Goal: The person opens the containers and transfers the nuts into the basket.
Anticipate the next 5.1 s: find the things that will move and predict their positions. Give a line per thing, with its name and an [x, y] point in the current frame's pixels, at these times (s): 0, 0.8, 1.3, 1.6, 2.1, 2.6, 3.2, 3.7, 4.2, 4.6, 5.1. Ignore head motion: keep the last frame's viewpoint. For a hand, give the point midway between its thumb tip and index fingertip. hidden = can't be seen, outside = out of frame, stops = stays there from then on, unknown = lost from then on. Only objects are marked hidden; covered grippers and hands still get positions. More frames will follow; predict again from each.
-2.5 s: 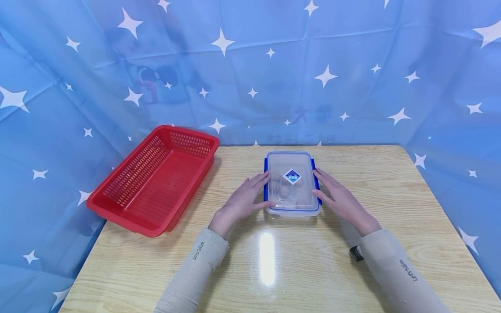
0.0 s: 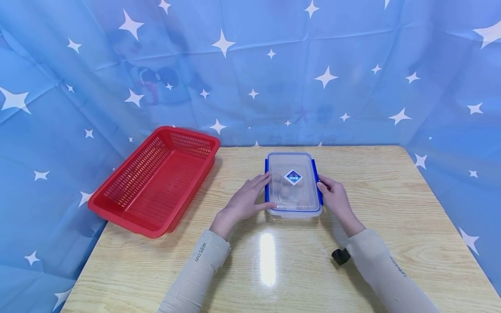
right hand: [326, 178] [324, 178] [324, 178] [324, 178] [324, 182] [327, 180] [326, 181] [325, 181] [322, 184] [320, 187] [319, 191]

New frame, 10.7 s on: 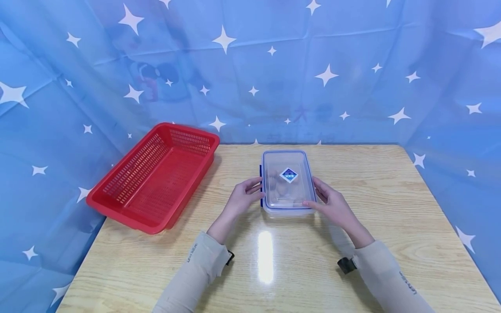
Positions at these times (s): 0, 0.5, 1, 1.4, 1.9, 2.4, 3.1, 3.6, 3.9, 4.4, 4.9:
clear plastic lid with blue seal: [289, 179] [289, 179] [289, 178] [290, 177] [291, 174] [290, 170] [291, 162] [292, 155] [293, 151] [296, 157] [296, 164]
right hand: [315, 190] [315, 189] [316, 187] [317, 186] [319, 183] [319, 178] [323, 170] [328, 165] [329, 163] [339, 163] [338, 167]

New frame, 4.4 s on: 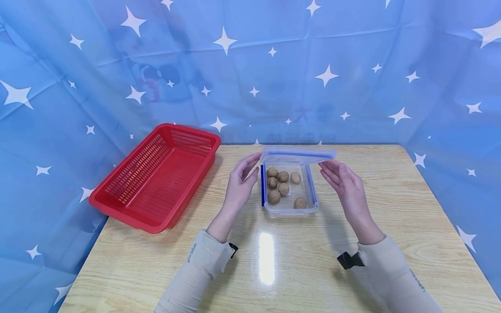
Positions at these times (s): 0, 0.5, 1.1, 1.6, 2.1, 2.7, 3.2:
clear plastic lid with blue seal: [297, 156] [297, 164] [295, 163] [297, 163] [301, 164] [310, 166] [327, 171]
left hand: [265, 163] [267, 165] [268, 163] [272, 165] [276, 167] [288, 172] [306, 175]
right hand: [339, 163] [338, 166] [336, 167] [338, 169] [343, 170] [350, 173] [368, 179]

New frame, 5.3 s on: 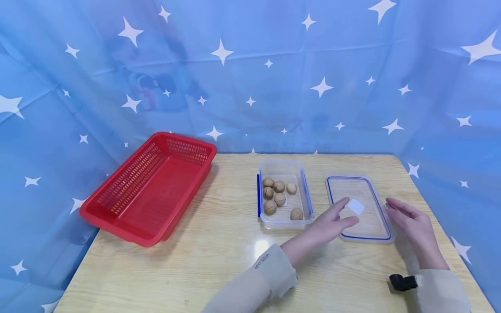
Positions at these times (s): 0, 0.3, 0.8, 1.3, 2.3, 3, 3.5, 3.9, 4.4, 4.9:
walnut: [297, 214] [297, 214] [297, 214] [297, 214] [302, 215] [301, 204] [300, 189] [288, 174] [268, 161] [239, 143]
left hand: [359, 206] [342, 195] [308, 193] [307, 207] [308, 215] [307, 201] [305, 187] [294, 171] [271, 158] [241, 142]

